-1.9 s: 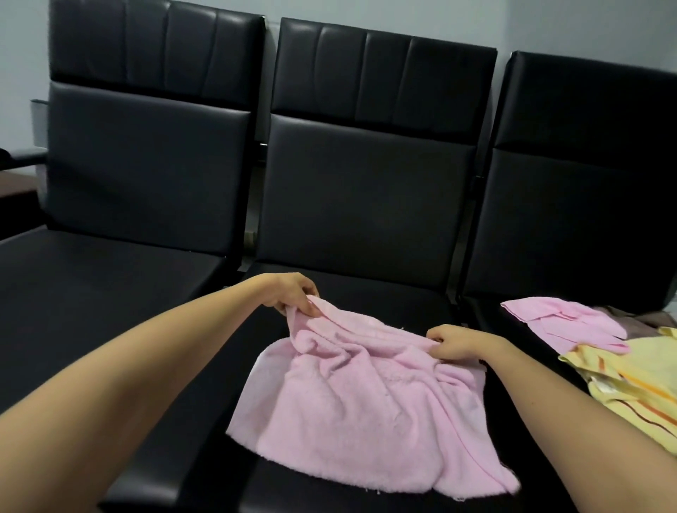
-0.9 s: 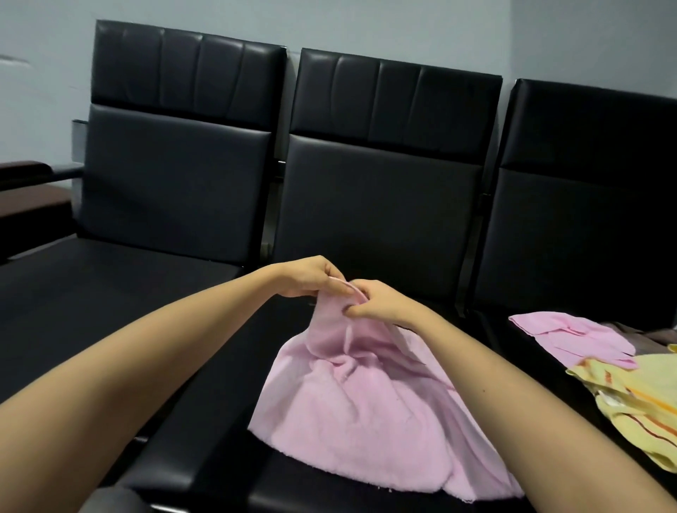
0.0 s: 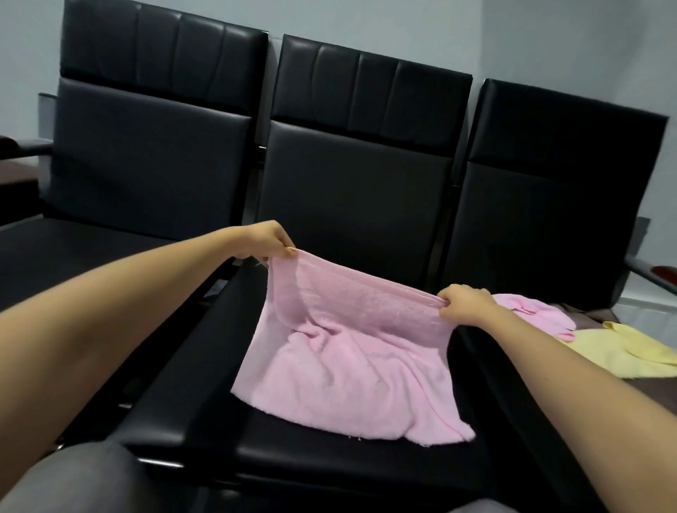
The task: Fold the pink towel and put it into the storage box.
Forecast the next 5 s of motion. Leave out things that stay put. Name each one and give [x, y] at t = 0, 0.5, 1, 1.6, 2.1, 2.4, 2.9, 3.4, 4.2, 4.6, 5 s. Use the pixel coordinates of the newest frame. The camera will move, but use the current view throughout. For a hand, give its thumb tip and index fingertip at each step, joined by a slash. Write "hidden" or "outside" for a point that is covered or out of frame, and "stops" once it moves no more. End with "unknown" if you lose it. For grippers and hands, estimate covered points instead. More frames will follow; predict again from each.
pale pink towel: [351, 354] [358, 361] [362, 319] [369, 267] [359, 352] [363, 350] [336, 349] [337, 403] [352, 371] [355, 287] [343, 334]
left hand: [294, 254]/[295, 264] [271, 278]/[276, 277] [296, 231]/[299, 231] [282, 226]/[287, 230] [275, 281]/[283, 281] [333, 305]/[342, 289] [367, 339]/[344, 319] [304, 339]/[287, 346] [318, 316]/[318, 315] [325, 280]/[330, 278] [306, 322]/[293, 331]
right hand: [449, 310]/[441, 315] [448, 308]/[439, 314] [436, 247]/[432, 244] [476, 258]/[464, 264] [458, 324]/[449, 325] [429, 321]/[435, 305] [383, 343]/[385, 327] [389, 363]/[394, 364] [383, 320]/[381, 315] [389, 320]/[387, 309] [386, 341]/[392, 353]

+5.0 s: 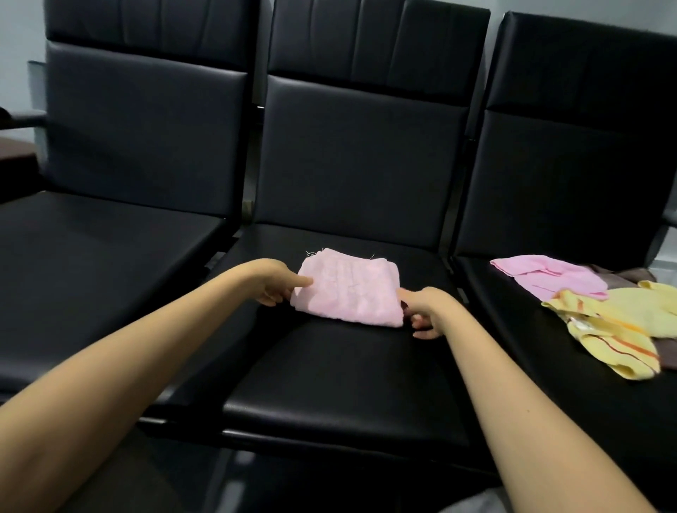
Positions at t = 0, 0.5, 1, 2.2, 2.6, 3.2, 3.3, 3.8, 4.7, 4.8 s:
pale pink towel: [349, 288] [348, 290] [351, 278] [505, 328] outside outside outside outside hidden hidden
yellow striped towel: [619, 323] [619, 323] [619, 323] [619, 323] [619, 323] [619, 323] [619, 323] [619, 323] [641, 316] [649, 317]
left hand: [311, 281]/[297, 292] [316, 270]/[303, 276] [325, 235]/[317, 228] [473, 276]/[476, 287] outside outside outside outside [597, 354]/[587, 321] [596, 353]/[582, 298]
right hand: [397, 300]/[404, 312] [388, 282]/[387, 293] [395, 270]/[396, 276] [529, 290]/[529, 284] outside outside outside outside [609, 345]/[611, 345] [626, 329]/[619, 343]

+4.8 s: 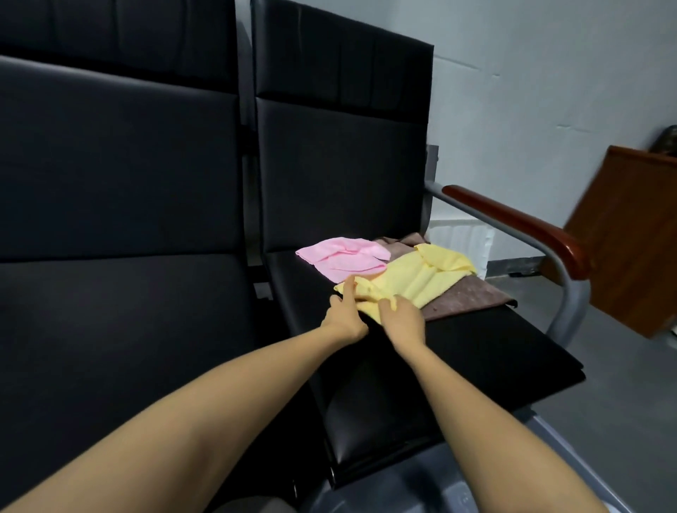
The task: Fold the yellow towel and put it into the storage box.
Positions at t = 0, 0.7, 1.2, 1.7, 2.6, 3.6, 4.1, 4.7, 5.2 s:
yellow striped towel: [407, 279] [412, 288] [399, 274] [293, 219] [61, 292] [52, 332] [53, 303] [47, 312] [49, 313]
left hand: [365, 326]/[354, 277] [398, 267]/[411, 291] [392, 276]/[403, 277] unknown
right hand: [384, 298]/[383, 310] [427, 275]/[416, 295] [428, 265]/[415, 248] [309, 185]/[295, 209] [130, 321]/[131, 295] outside/[51, 248] [136, 289]/[125, 282] [135, 284]/[108, 285] [135, 317]/[121, 318]

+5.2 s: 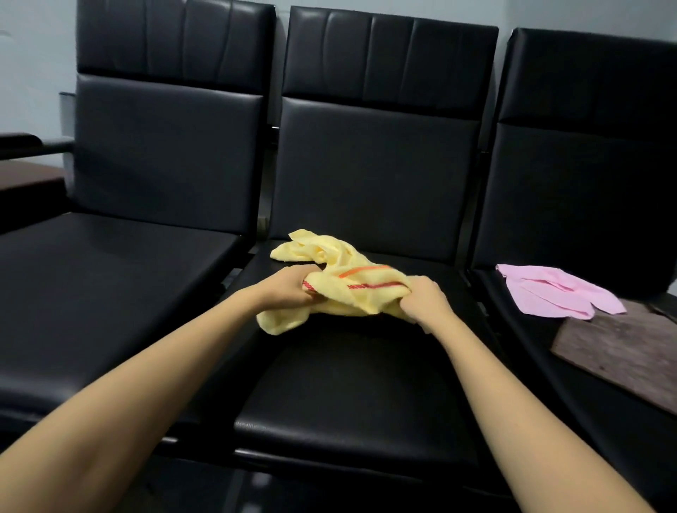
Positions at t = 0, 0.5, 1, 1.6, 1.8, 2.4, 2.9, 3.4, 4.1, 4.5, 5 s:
yellow striped towel: [336, 281] [356, 288] [365, 335] [383, 146] [388, 179] [372, 351] [363, 351] [362, 356] [358, 362] [360, 360] [365, 327]
left hand: [322, 301]/[323, 290] [325, 306]/[328, 288] [298, 330]/[317, 328] [326, 89]/[330, 87] [323, 153]/[330, 149] [315, 309]/[321, 307] [315, 258]/[315, 258] [310, 261]/[308, 263] [304, 259]/[299, 258] [305, 276]/[304, 265] [296, 216]/[300, 220]
right hand: [408, 297]/[395, 296] [429, 312]/[419, 302] [440, 339]/[425, 327] [467, 116]/[458, 100] [466, 177]/[450, 165] [438, 324]/[443, 314] [438, 286]/[432, 284] [416, 279]/[415, 286] [424, 292]/[417, 275] [441, 281]/[433, 276] [464, 231]/[451, 237]

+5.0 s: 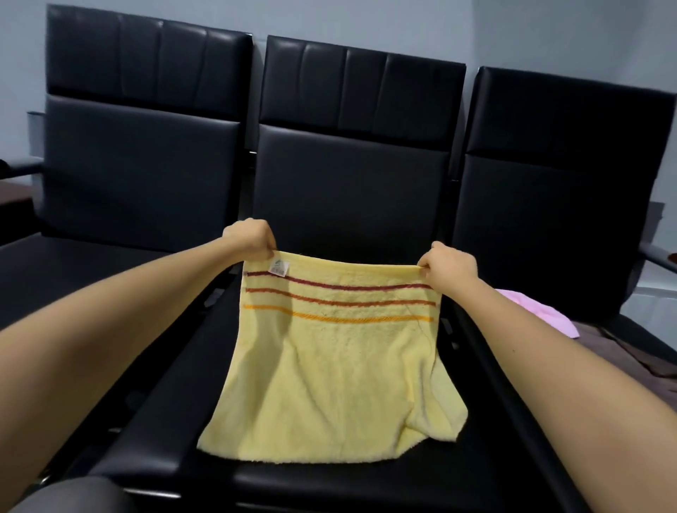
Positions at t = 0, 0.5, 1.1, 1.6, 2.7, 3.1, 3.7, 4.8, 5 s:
yellow striped towel: [336, 360] [346, 252] [341, 316] [337, 339] [326, 358] [324, 363] [323, 350] [326, 352] [329, 349]
left hand: [270, 252]/[274, 254] [268, 160]/[273, 158] [247, 278]/[250, 284] [260, 283]/[267, 277] [294, 320]/[290, 323] [303, 334]/[295, 334] [304, 301]/[300, 303] [292, 352]/[278, 362] [289, 323]/[280, 333]
right hand: [430, 266]/[418, 271] [454, 186]/[443, 185] [441, 300]/[436, 305] [420, 303]/[415, 305] [372, 328]/[376, 339] [373, 348]/[379, 348] [373, 318]/[369, 319] [377, 368]/[387, 375] [376, 335]/[380, 350]

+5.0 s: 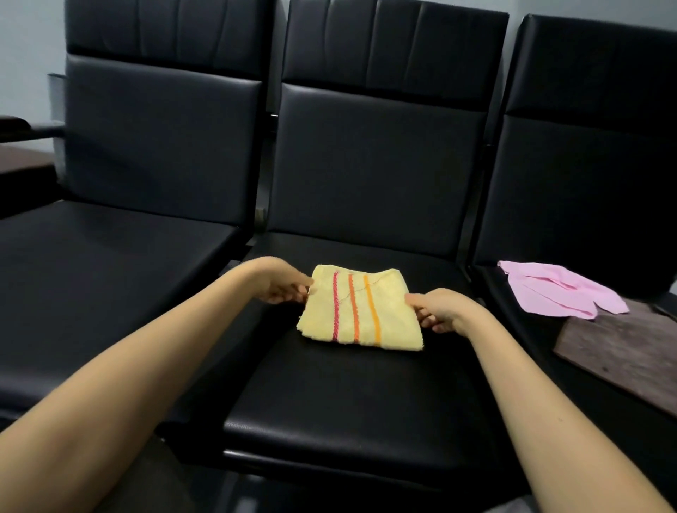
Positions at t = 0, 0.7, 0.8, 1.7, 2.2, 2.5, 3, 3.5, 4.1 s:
yellow striped towel: [360, 308] [363, 308] [362, 309] [399, 316] [598, 382] outside outside outside outside
left hand: [313, 285]/[305, 296] [334, 276]/[322, 278] [342, 284]/[325, 281] [381, 283]/[369, 275] [549, 329]/[539, 327] outside outside outside outside
right hand: [406, 300]/[411, 316] [398, 292]/[410, 297] [390, 292]/[410, 297] [432, 287]/[436, 287] [619, 346]/[615, 339] outside outside outside outside

